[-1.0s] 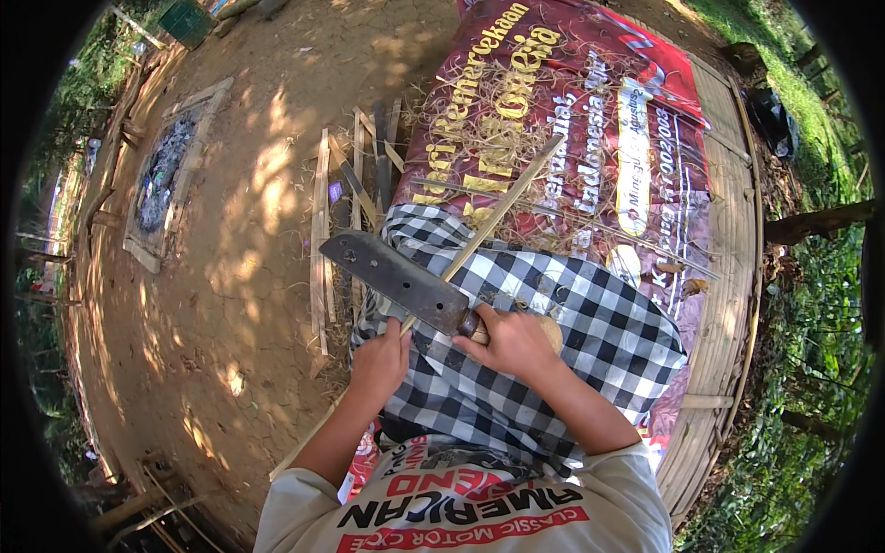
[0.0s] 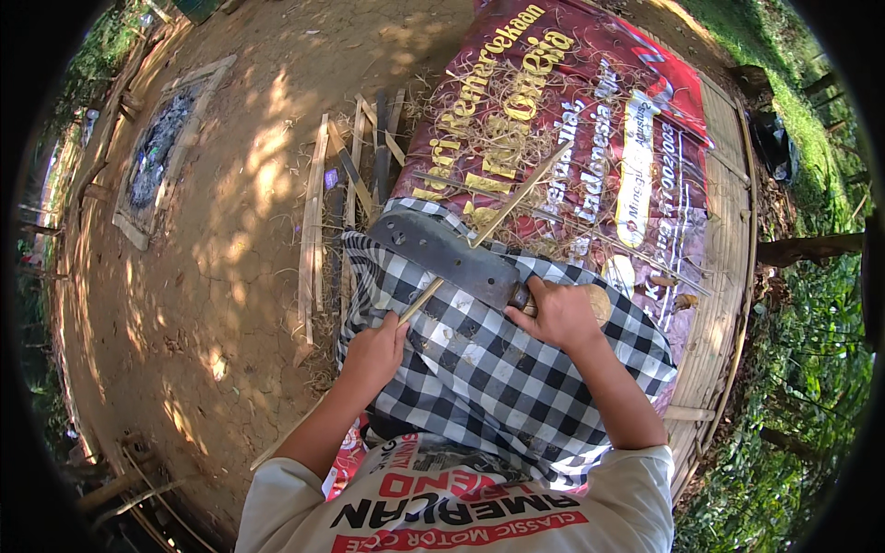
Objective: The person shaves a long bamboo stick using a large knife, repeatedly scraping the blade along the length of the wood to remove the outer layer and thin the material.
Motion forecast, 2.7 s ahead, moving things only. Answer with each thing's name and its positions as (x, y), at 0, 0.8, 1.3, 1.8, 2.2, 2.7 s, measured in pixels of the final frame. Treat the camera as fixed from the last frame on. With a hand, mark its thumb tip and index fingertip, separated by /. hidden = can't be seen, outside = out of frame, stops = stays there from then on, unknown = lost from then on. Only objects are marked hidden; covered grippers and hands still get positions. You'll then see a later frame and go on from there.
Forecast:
large knife with wooden handle: (473, 271) (436, 288) (455, 268) (479, 249) (514, 235) (529, 231)
right hand: (509, 310)/(539, 295) (472, 321)/(507, 300) (481, 311)/(517, 293) (496, 300)/(530, 288) (528, 275)/(561, 267) (538, 277)/(571, 270)

